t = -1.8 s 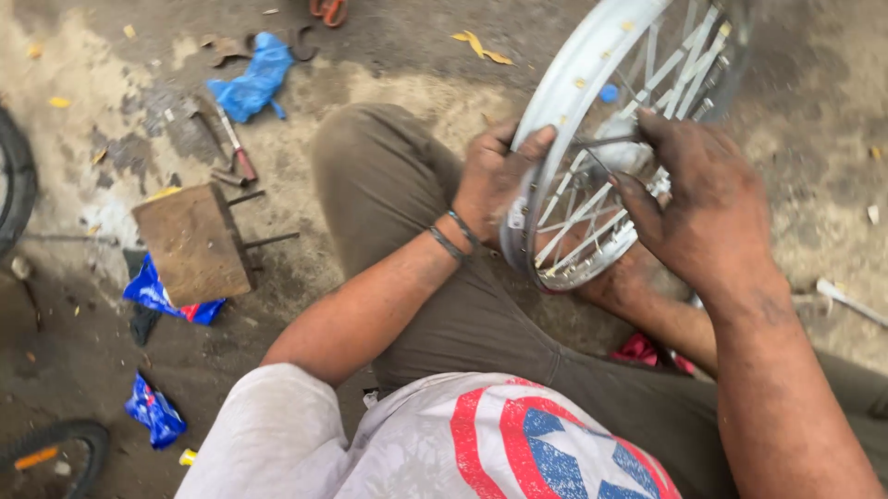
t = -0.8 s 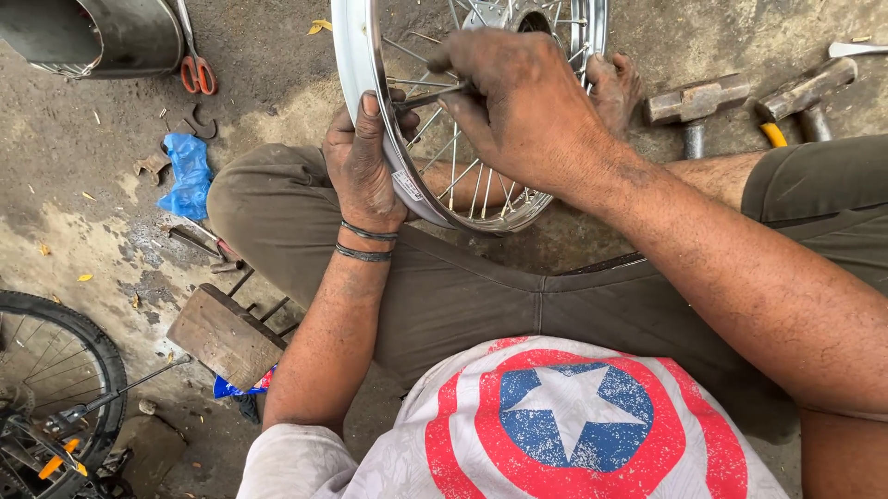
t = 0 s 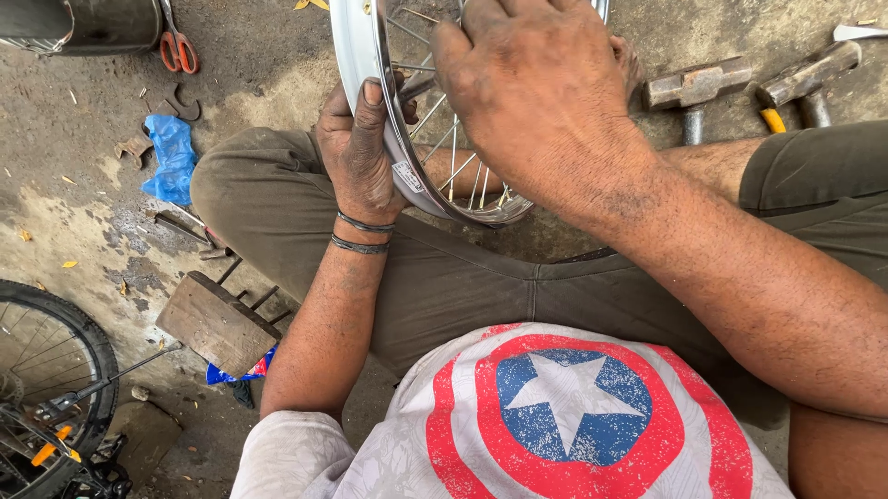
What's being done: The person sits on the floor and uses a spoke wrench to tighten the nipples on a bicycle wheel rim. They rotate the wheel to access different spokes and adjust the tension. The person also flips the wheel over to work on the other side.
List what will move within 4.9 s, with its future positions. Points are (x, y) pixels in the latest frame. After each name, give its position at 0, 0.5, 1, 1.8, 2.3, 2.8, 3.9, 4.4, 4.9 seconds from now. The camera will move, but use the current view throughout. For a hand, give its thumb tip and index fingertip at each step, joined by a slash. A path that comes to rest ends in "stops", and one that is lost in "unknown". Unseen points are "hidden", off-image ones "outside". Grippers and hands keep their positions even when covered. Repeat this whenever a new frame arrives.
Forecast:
silver spoked wheel rim: (437, 62) (469, 58) (473, 56) (478, 50) (461, 93) (466, 97) (477, 76) (466, 75) (466, 73)
small metal spoke wrench: (420, 85) (430, 108) (447, 91) (432, 128) (433, 60) (447, 86) (419, 52) (435, 56) (450, 98)
right hand: (466, 90)/(477, 60) (455, 116)/(473, 106) (453, 96)/(461, 65) (474, 134)/(486, 121) (443, 70)/(464, 59) (498, 82)/(486, 63) (439, 51)/(448, 33) (463, 53)/(484, 32) (484, 93)/(497, 65)

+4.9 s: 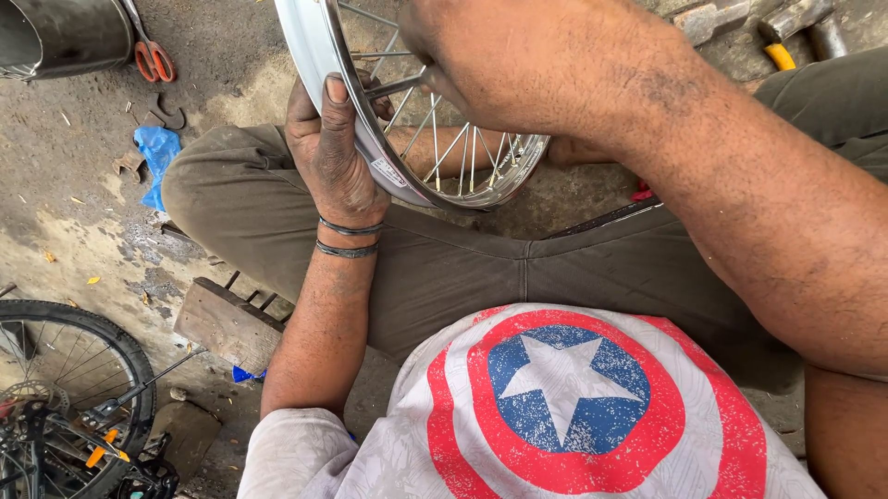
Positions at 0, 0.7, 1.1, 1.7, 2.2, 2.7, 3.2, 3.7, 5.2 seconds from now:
silver spoked wheel rim: (416, 58) (414, 72) (418, 86) (414, 56) (431, 43) (439, 50) (413, 52) (407, 51) (434, 70)
small metal spoke wrench: (398, 86) (353, 39) (383, 40) (422, 40) (406, 125) (419, 126) (372, 130) (367, 126) (402, 53)
left hand: (332, 88)/(350, 82) (323, 86)/(341, 71) (336, 87)/(353, 77) (322, 89)/(368, 89) (331, 101)/(356, 65) (354, 88)/(377, 59) (256, 65)/(324, 34) (272, 68)/(348, 51) (316, 73)/(366, 56)
right hand: (432, 76)/(443, 44) (380, 46)/(405, 24) unknown

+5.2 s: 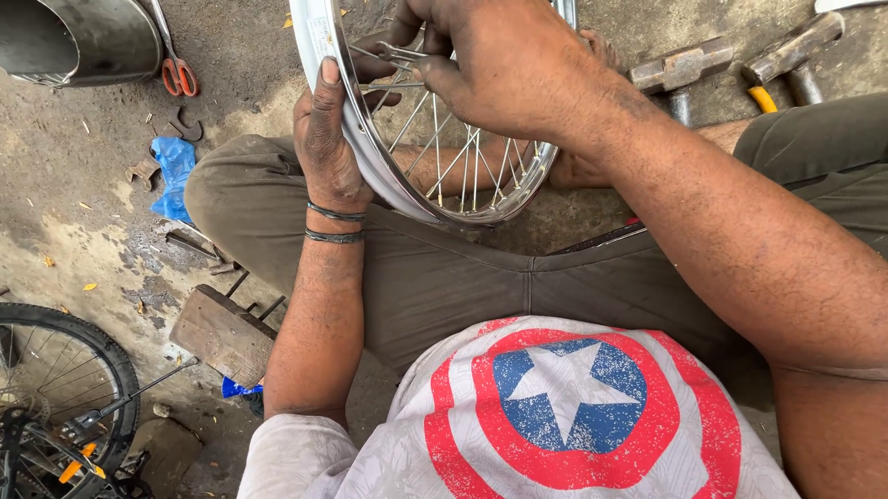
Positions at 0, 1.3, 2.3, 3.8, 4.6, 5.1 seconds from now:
silver spoked wheel rim: (433, 76) (422, 79) (407, 59) (434, 52) (426, 48) (426, 46)
small metal spoke wrench: (405, 58) hidden (413, 86) (379, 51) (383, 111) (377, 123)
left hand: (324, 71)/(370, 60) (343, 61)/(386, 59) (330, 65)/(388, 57) (343, 98)/(355, 87) (338, 104)/(357, 92) (336, 106)/(349, 93)
right hand: (424, 72)/(419, 41) outside (433, 77)/(476, 117) (375, 54)/outside (400, 136)/(401, 110) (402, 135)/(404, 126)

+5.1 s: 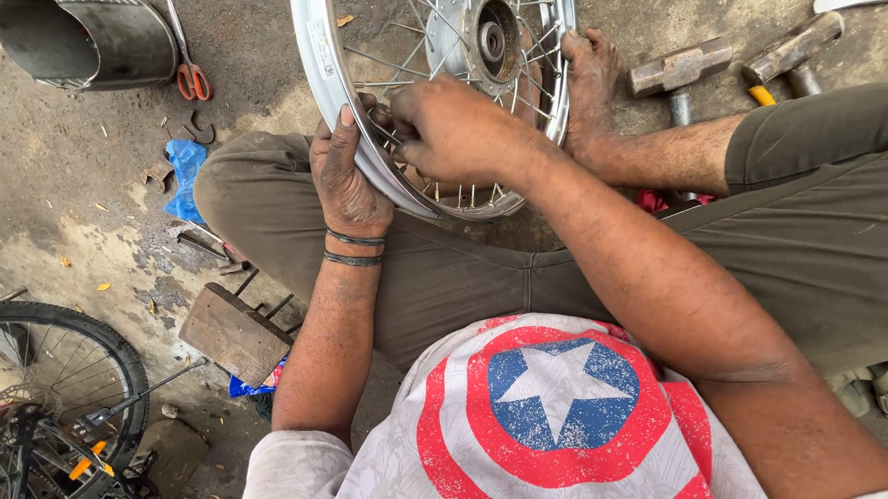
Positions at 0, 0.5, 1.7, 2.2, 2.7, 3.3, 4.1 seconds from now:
small metal spoke wrench: (386, 130) (386, 127) (403, 122) (394, 95) (400, 128) (375, 49) (406, 99)
left hand: (346, 114)/(359, 101) (345, 110)/(361, 99) (351, 107)/(373, 90) (350, 106)/(375, 90) (355, 106)/(366, 95) (356, 106)/(367, 89) (347, 103)/(377, 89)
right hand: (411, 142)/(412, 134) (400, 141)/(417, 133) (438, 138)/(439, 119) (413, 86)/(425, 73) (424, 139)/(434, 128) (383, 66)/(379, 24) (435, 109)/(438, 103)

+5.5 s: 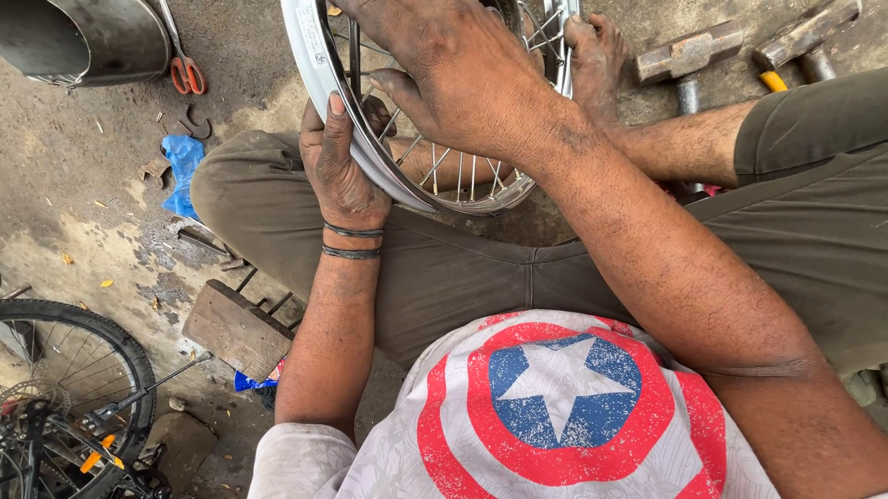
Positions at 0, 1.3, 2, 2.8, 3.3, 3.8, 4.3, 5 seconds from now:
small metal spoke wrench: (354, 53) hidden (399, 89) (389, 128) (383, 75) (382, 102) (396, 100) (373, 72)

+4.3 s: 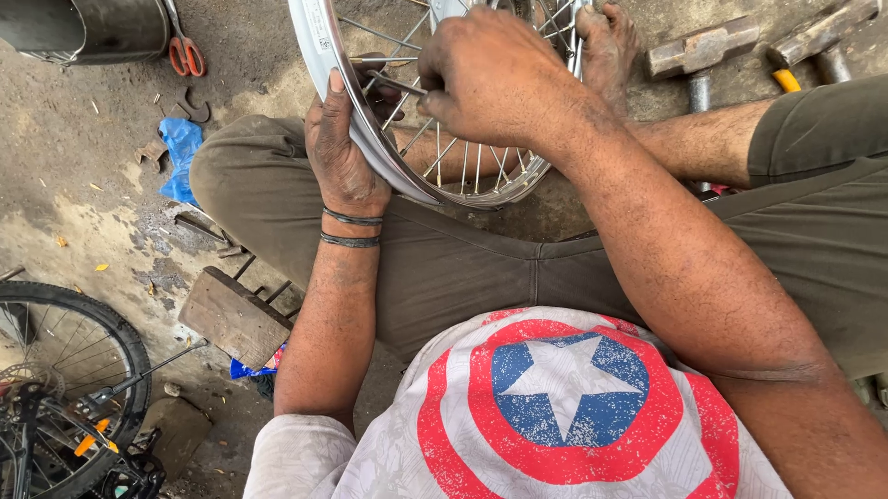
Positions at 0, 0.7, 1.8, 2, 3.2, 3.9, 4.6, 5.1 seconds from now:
silver spoked wheel rim: (433, 47) (432, 45) (435, 60) (423, 66) (429, 63) (421, 57) (421, 62) hidden
small metal spoke wrench: (402, 86) (382, 55) (423, 6) (419, 8) (363, 125) (377, 153) hidden hidden
left hand: (333, 83)/(369, 73) (336, 85)/(355, 85) (346, 85)/(399, 93) (296, 77)/(369, 80) (284, 87)/(331, 57) (274, 82)/(333, 63) (351, 36)/(392, 17) (368, 65)/(383, 37)
right hand: (441, 96)/(445, 87) (389, 48)/(391, 1) (462, 26)/(473, 20) (427, 36)/(445, 20) (375, 124)/(371, 117) (401, 153)/(389, 143) (381, 53)/(400, 64) outside

